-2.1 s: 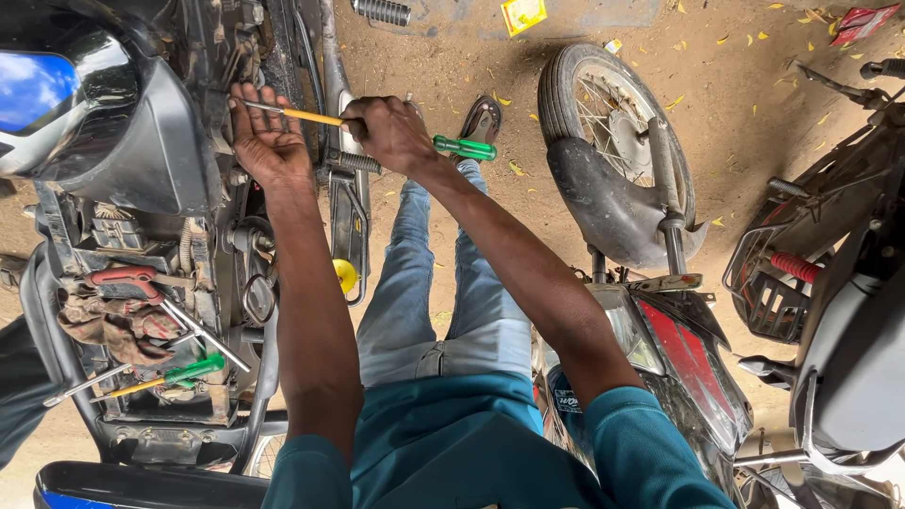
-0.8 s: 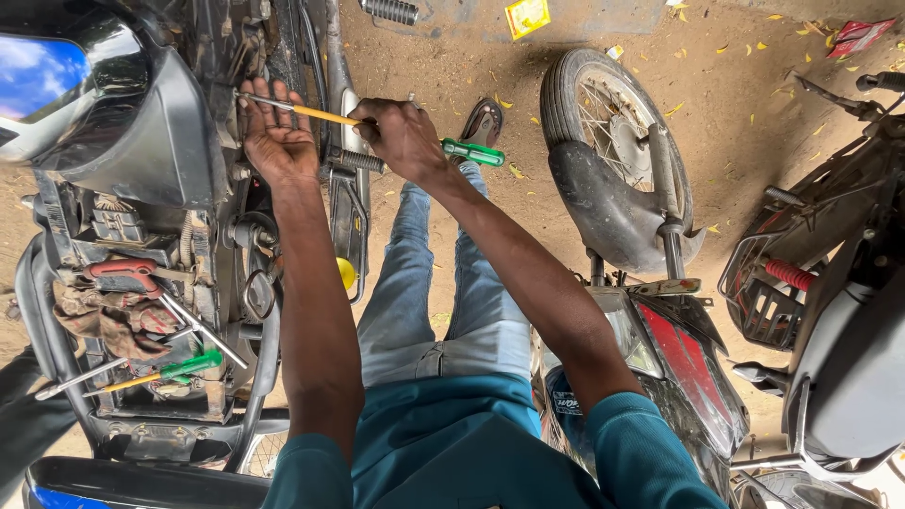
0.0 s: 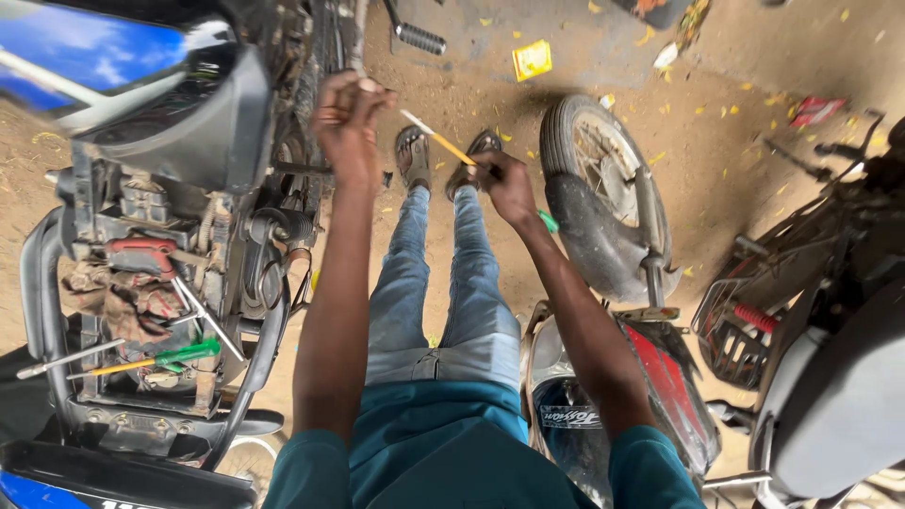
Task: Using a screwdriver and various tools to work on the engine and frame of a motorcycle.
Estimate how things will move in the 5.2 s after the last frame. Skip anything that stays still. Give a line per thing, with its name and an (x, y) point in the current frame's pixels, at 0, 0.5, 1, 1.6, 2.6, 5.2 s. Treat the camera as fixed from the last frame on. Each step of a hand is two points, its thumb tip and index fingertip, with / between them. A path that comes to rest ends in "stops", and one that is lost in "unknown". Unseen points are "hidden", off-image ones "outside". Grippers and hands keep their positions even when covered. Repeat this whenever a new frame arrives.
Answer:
long yellow-shafted screwdriver with green handle: (472, 163) (493, 156) (465, 156) (471, 147) (442, 163) (339, 178)
left hand: (367, 84)/(357, 73) (419, 157)/(406, 151) (347, 210)/(346, 212) (243, 266)/(241, 256) (231, 251)/(226, 251) unknown
right hand: (470, 172)/(468, 162) (492, 161)/(488, 154) (465, 160)/(458, 153) (467, 147)/(458, 141) (439, 168)/(438, 166) (330, 191)/(337, 189)

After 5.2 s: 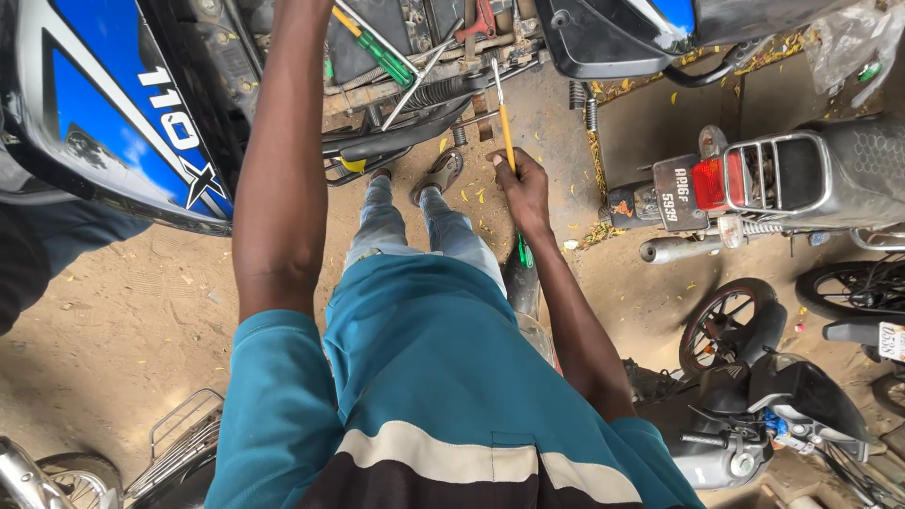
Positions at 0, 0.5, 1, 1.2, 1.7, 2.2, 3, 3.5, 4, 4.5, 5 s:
long yellow-shafted screwdriver with green handle: (511, 158) (545, 72) (678, 129) (707, 163) (712, 189) (709, 191) (708, 184) (707, 190) (706, 186) stops
dirty brown rag with red stripes: hidden hidden (636, 34) (679, 68) (684, 106) (698, 103) (680, 101) (682, 113) (686, 107) stops
right hand: (497, 158)/(491, 159) (507, 62)/(564, 16) (652, 97)/(660, 89) (689, 134)/(695, 139) (683, 166)/(685, 178) (680, 169)/(677, 179) (671, 167)/(671, 178) (672, 171)/(672, 182) (670, 168)/(670, 180) (673, 168)/(672, 178) (671, 161)/(671, 169)

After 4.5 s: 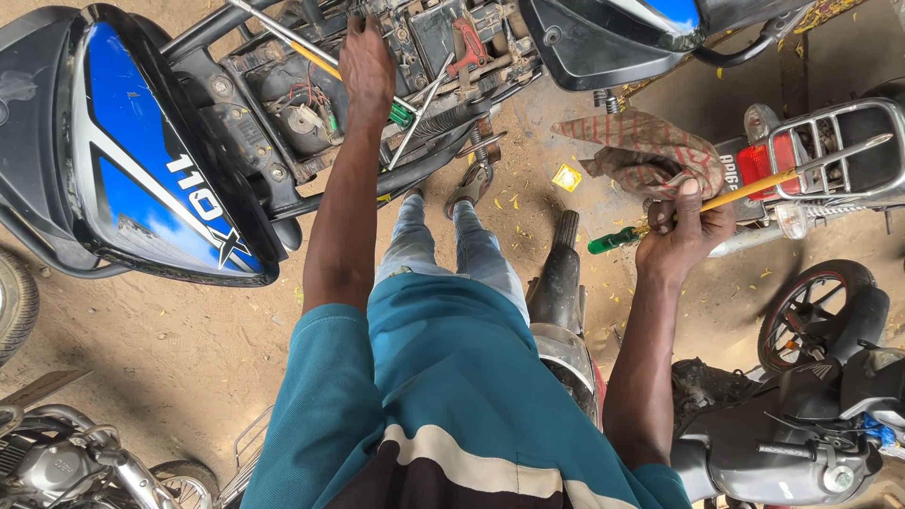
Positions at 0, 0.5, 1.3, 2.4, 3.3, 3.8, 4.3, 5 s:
long yellow-shafted screwdriver with green handle: (727, 197) (723, 193) (512, 98) (418, 116) (413, 149) (555, 84) (577, 103) (562, 98)
dirty brown rag with red stripes: (652, 157) (650, 152) (438, 103) (366, 122) (363, 83) (292, 87) (259, 75) (264, 80)
left hand: (373, 52)/(369, 26) (367, 41)/(366, 13) (409, 135)/(378, 91) (348, 134)/(394, 116) (370, 90)/(351, 71) (310, 119)/(266, 91) (258, 90)/(233, 63) (269, 108)/(234, 66)
right hand: (689, 183)/(691, 192) (686, 176)/(688, 184) (479, 112)/(468, 94) (381, 129)/(375, 123) (396, 157)/(388, 122) (517, 90)/(515, 60) (546, 100)/(539, 79) (532, 104)/(522, 85)

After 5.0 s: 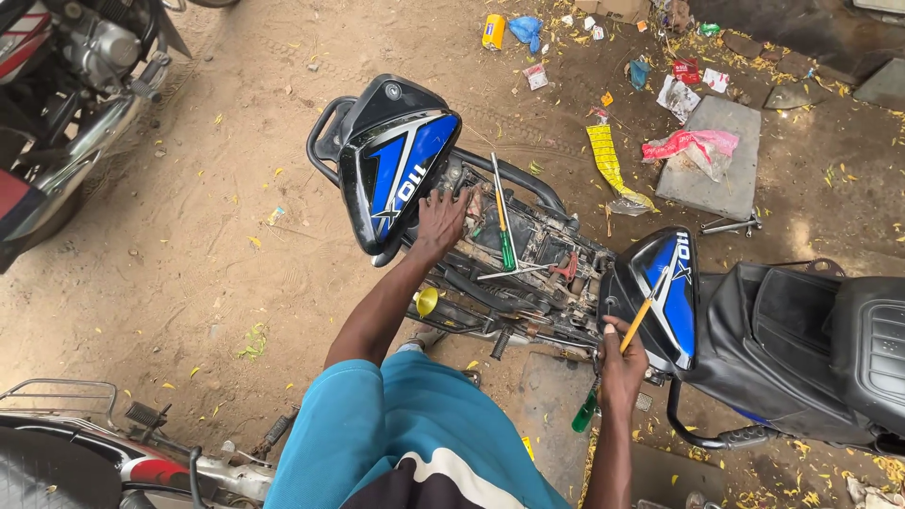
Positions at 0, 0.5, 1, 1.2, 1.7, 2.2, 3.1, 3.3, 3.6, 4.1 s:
long yellow-shafted screwdriver with green handle: (625, 342) (605, 344) (626, 351) (634, 361) (643, 372) (649, 396) (644, 409) (638, 408) (584, 379) (569, 367)
dirty brown rag with red stripes: (468, 206) (544, 267) (605, 326) (614, 332) (608, 341) (615, 352) (615, 358) (610, 358) (561, 339) (520, 272)
left hand: (455, 218)/(463, 190) (535, 286)/(533, 240) (610, 348)/(603, 305) (609, 356)/(607, 311) (475, 280)/(470, 256) (423, 216)/(425, 208) (431, 214)/(430, 216) (443, 215)/(443, 212) (526, 316)/(544, 288) (520, 289)/(527, 262)
right hand: (606, 331)/(606, 319) (578, 332)/(597, 310) (588, 344)/(611, 330) (601, 345)/(622, 333) (609, 356)/(630, 349) (610, 375)/(632, 371) (605, 385)/(629, 382) (600, 383)/(624, 378) (553, 362)/(574, 353) (544, 353)/(575, 334)

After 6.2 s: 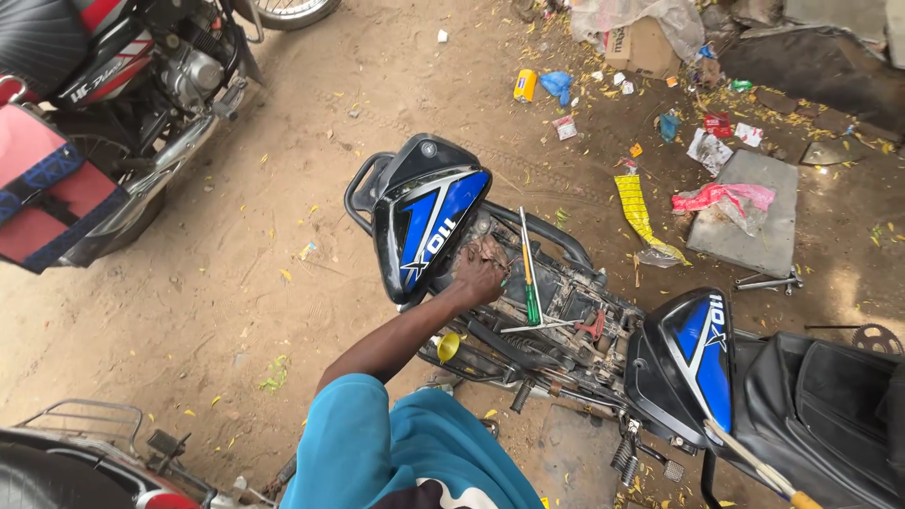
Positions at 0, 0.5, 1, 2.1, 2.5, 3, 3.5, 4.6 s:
long yellow-shafted screwdriver with green handle: hidden hidden outside (632, 482) (635, 463) (628, 461) (621, 459) (608, 471)
left hand: (502, 292)/(496, 276) (509, 295)/(500, 281) (539, 320)/(537, 306) (644, 415)/(643, 431) (653, 377)/(652, 394) (649, 370)/(647, 388) (640, 368)/(637, 386) (621, 383)/(619, 397)

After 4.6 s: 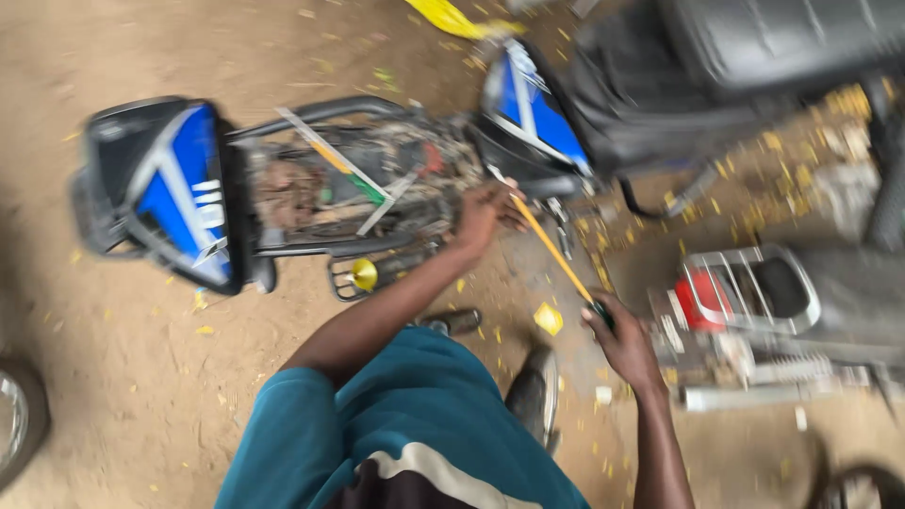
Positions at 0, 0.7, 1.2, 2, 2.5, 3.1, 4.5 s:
long yellow-shafted screwdriver with green handle: (556, 254) (565, 263) (557, 269) (508, 262) (504, 267) (496, 267) (478, 264)
left hand: (510, 184)/(521, 196) (507, 213)/(507, 216) (475, 232)/(468, 230) (487, 203)/(486, 201) (487, 205)/(482, 199) (468, 201)/(472, 202) (451, 197)/(459, 194)
right hand: (583, 313)/(589, 293) (578, 320)/(581, 315) (566, 315)/(566, 313) (520, 312)/(521, 306) (516, 318)/(521, 310) (512, 315)/(504, 308) (498, 307)/(508, 314)

